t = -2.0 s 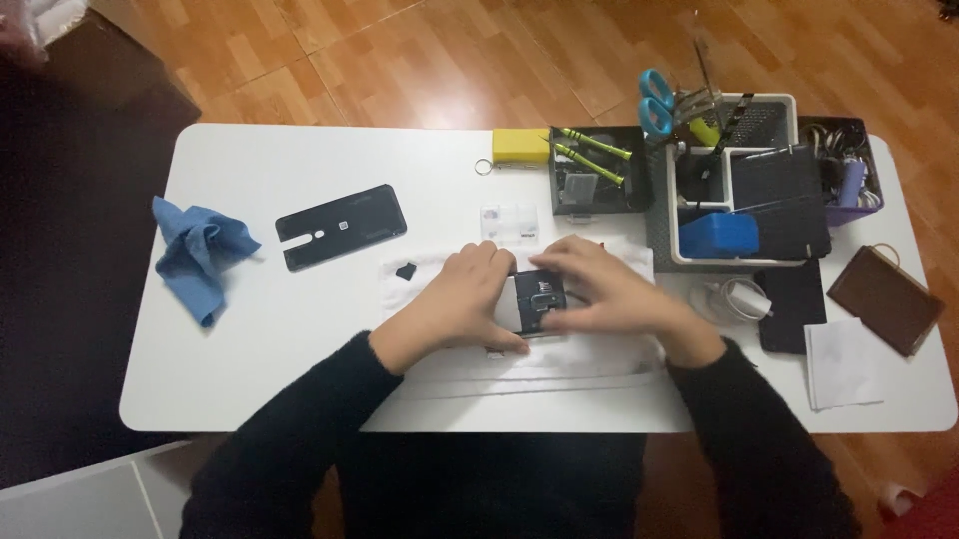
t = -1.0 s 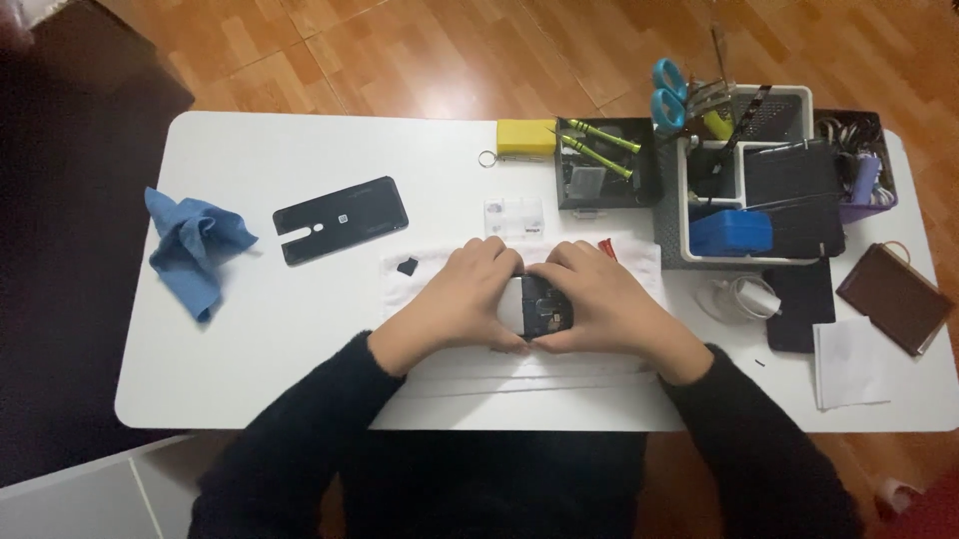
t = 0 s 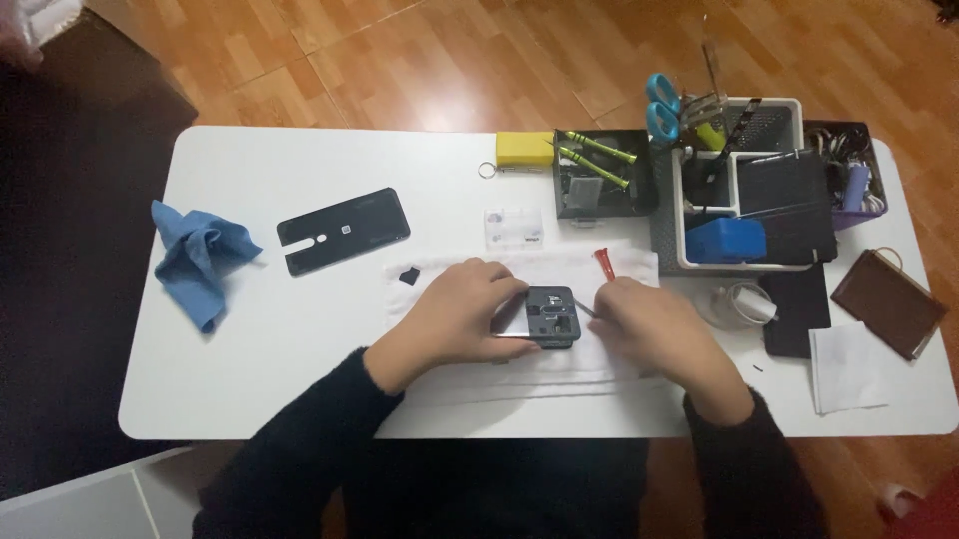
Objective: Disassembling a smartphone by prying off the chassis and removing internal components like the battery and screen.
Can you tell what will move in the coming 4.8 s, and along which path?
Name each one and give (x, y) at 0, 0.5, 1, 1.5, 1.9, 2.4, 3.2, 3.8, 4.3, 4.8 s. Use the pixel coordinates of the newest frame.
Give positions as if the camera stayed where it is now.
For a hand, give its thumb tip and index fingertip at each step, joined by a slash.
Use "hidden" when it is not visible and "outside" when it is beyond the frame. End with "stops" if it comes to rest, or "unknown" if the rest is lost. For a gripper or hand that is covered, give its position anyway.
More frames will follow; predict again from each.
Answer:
thin metal pry tool: (592, 311) (592, 305) (596, 300) (590, 295) (591, 294) (590, 299) (578, 280) (566, 277) (564, 271) (559, 279)
left hand: (532, 348)/(525, 291) (529, 343)/(532, 303) (525, 345)/(533, 297) (525, 342)/(535, 294) (524, 342)/(534, 294) (524, 341)/(534, 293) (521, 346)/(538, 299) stops
right hand: (601, 328)/(599, 313) (615, 322)/(604, 310) (601, 301)/(588, 300) (602, 301)/(582, 293) (605, 303)/(582, 295) (606, 307)/(586, 299) (590, 283)/(558, 274) (567, 273)/(548, 267) stops

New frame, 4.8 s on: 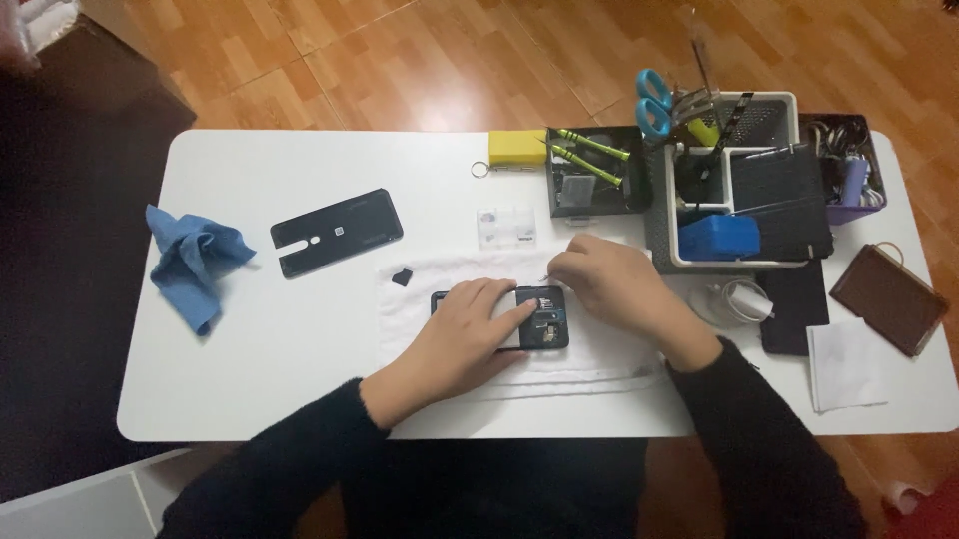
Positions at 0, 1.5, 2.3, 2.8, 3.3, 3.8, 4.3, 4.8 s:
thin metal pry tool: (553, 277) (523, 264) (521, 263) (523, 263) (522, 264) (521, 264) (521, 265) (547, 286)
right hand: (566, 271)/(547, 270) (546, 284)/(532, 282) (548, 280)/(535, 283) (549, 280)/(536, 280) (524, 276)/(524, 285) (526, 280)/(524, 286) (540, 283)/(530, 284) (544, 270)/(542, 266)

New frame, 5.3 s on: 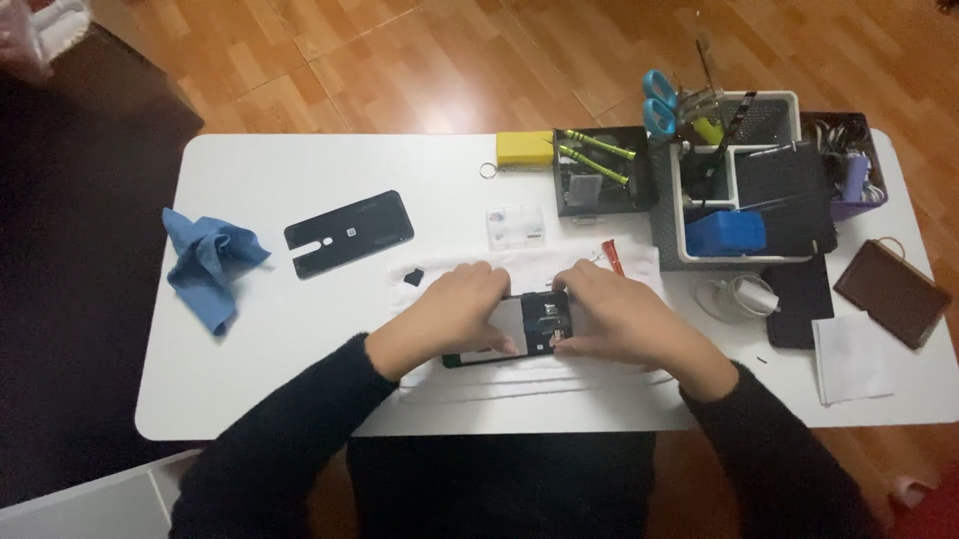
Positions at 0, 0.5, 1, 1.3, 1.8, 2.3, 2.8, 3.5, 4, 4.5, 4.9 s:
SIM card tray: hidden hidden hidden hidden hidden hidden hidden hidden (487, 251) (445, 227) (442, 227)
left hand: (509, 349)/(501, 295) (515, 300)/(524, 290) (509, 301)/(515, 299) (505, 299)/(511, 299) (512, 296)/(512, 300) (511, 299)/(513, 291) (512, 300)/(520, 294) (514, 292)/(518, 284) (471, 234)/(482, 238) (430, 219)/(438, 217) (497, 365)/(507, 289)
right hand: (560, 349)/(557, 287) (556, 338)/(544, 315) (559, 338)/(545, 314) (559, 339)/(546, 314) (557, 337)/(546, 314) (558, 336)/(547, 314) (560, 333)/(551, 313) (559, 334)/(546, 311) (557, 336)/(545, 314) (552, 339)/(539, 307) (554, 329)/(541, 269)

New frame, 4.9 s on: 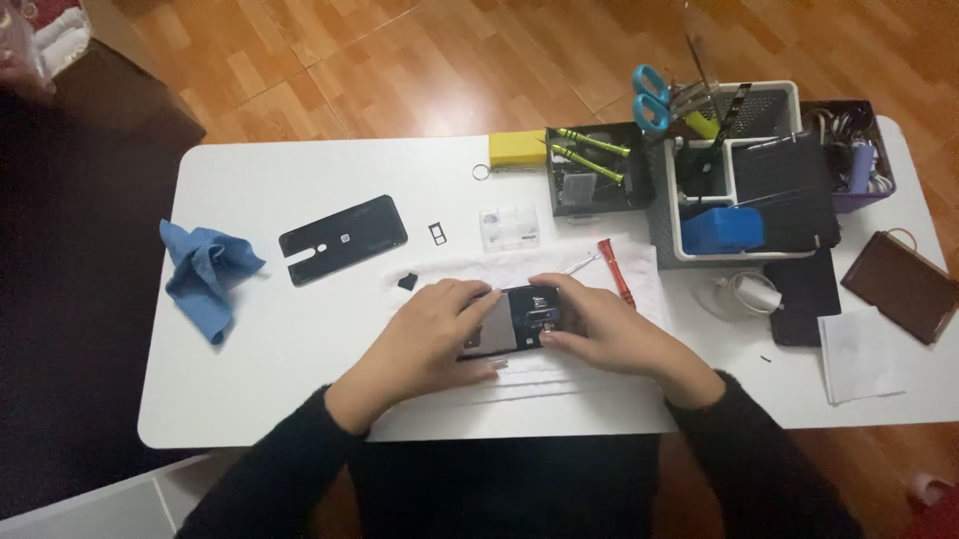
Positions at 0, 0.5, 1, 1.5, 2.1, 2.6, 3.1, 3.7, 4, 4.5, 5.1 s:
black phone midframe with grey plate: (498, 322) (498, 319) (501, 317) (473, 292) (424, 259) (458, 288) (457, 295) (414, 338) (400, 337) (426, 332) (426, 335)
phone screen assembly with battery and circuit board: (498, 323) (498, 320) (501, 321) (494, 328) (494, 328) (494, 327) (503, 322) (537, 296) (551, 286) stops
left hand: (491, 372)/(499, 295) (490, 354)/(497, 299) (494, 352)/(505, 314) (468, 336)/(473, 289) (381, 254)/(436, 239) (449, 302)/(466, 267) (452, 305)/(467, 267) (403, 350)/(426, 314) (395, 352)/(408, 317) (427, 345)/(428, 302) (427, 347)/(428, 305)
right hand: (547, 335)/(534, 274) (548, 352)/(540, 278) (548, 348)/(539, 274) (556, 329)/(553, 254) (558, 316)/(552, 274) (538, 366)/(522, 292) (541, 356)/(536, 295) (565, 343)/(570, 282) (579, 337)/(590, 277) (541, 335)/(545, 333) (566, 312)/(569, 313)

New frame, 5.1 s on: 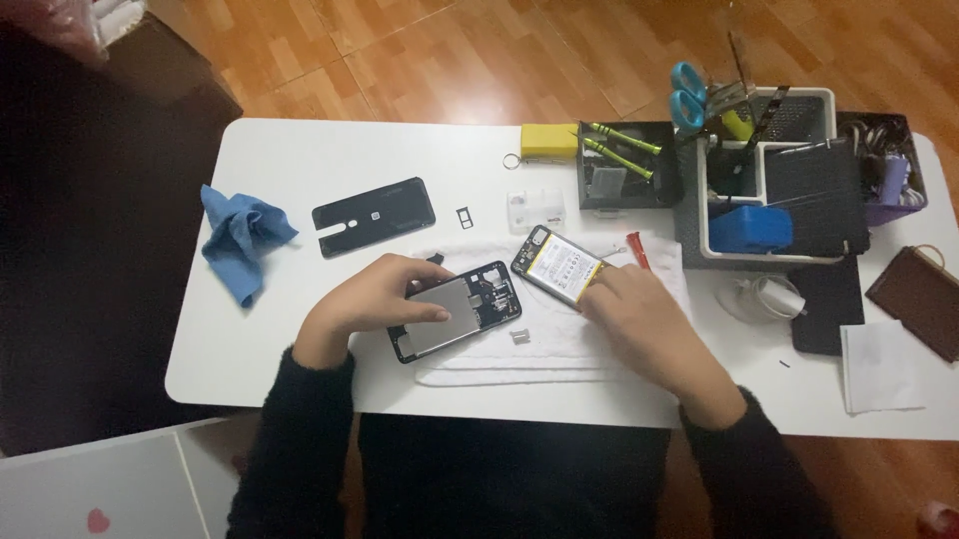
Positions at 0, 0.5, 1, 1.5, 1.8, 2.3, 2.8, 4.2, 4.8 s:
black phone midframe with grey plate: (453, 311) (452, 311) (454, 310) (452, 312) (453, 312) (453, 313) (452, 311) (474, 313) (474, 314)
phone screen assembly with battery and circuit board: (574, 274) (575, 274) (575, 275) (570, 276) (572, 278) (568, 283) (564, 287) (437, 161) (437, 161)
left hand: (453, 322)/(455, 283) (454, 321)/(456, 283) (457, 324)/(455, 284) (451, 322)/(455, 282) (451, 321)/(457, 284) (452, 323)/(457, 284) (451, 325)/(453, 283) (465, 317)/(472, 274) (465, 320)/(474, 275)
right hand: (589, 302)/(592, 303) (611, 306)/(612, 308) (569, 305)/(580, 258) (561, 307)/(579, 248) (558, 308)/(580, 249) (563, 314)/(565, 246) (553, 317)/(556, 245) (441, 190)/(425, 136) (439, 185)/(430, 128)

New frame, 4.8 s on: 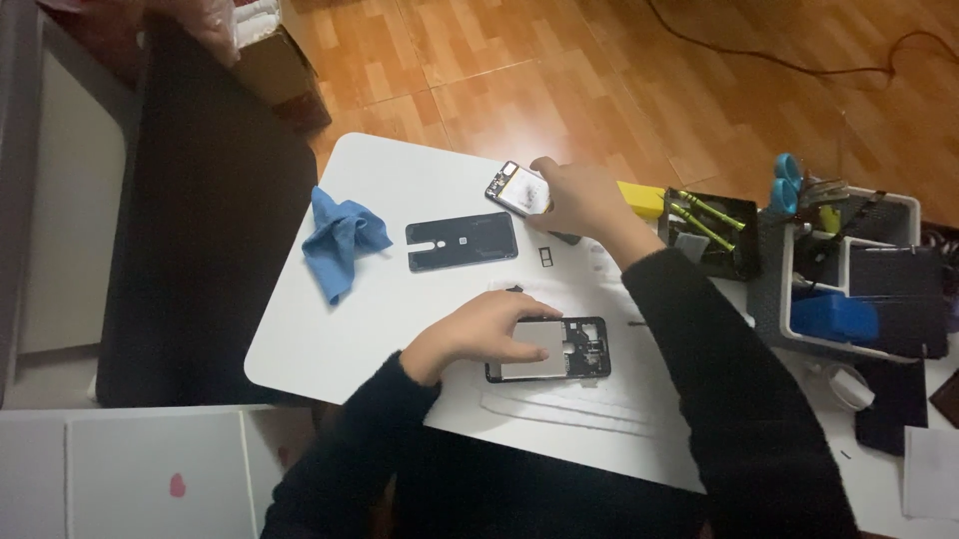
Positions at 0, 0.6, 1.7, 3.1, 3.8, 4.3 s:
black phone midframe with grey plate: (547, 349) (547, 348) (577, 342) (575, 361) stops
left hand: (550, 354)/(558, 312) (548, 355)/(559, 310) (574, 322)/(586, 316) (446, 250)/(451, 250) (545, 275)/(531, 252) (533, 255)/(535, 245)
right hand: (532, 223)/(533, 169) (527, 234)/(521, 184) (593, 386)/(600, 380) (507, 251)/(498, 249) (710, 267)/(701, 286) (700, 267)/(695, 279)

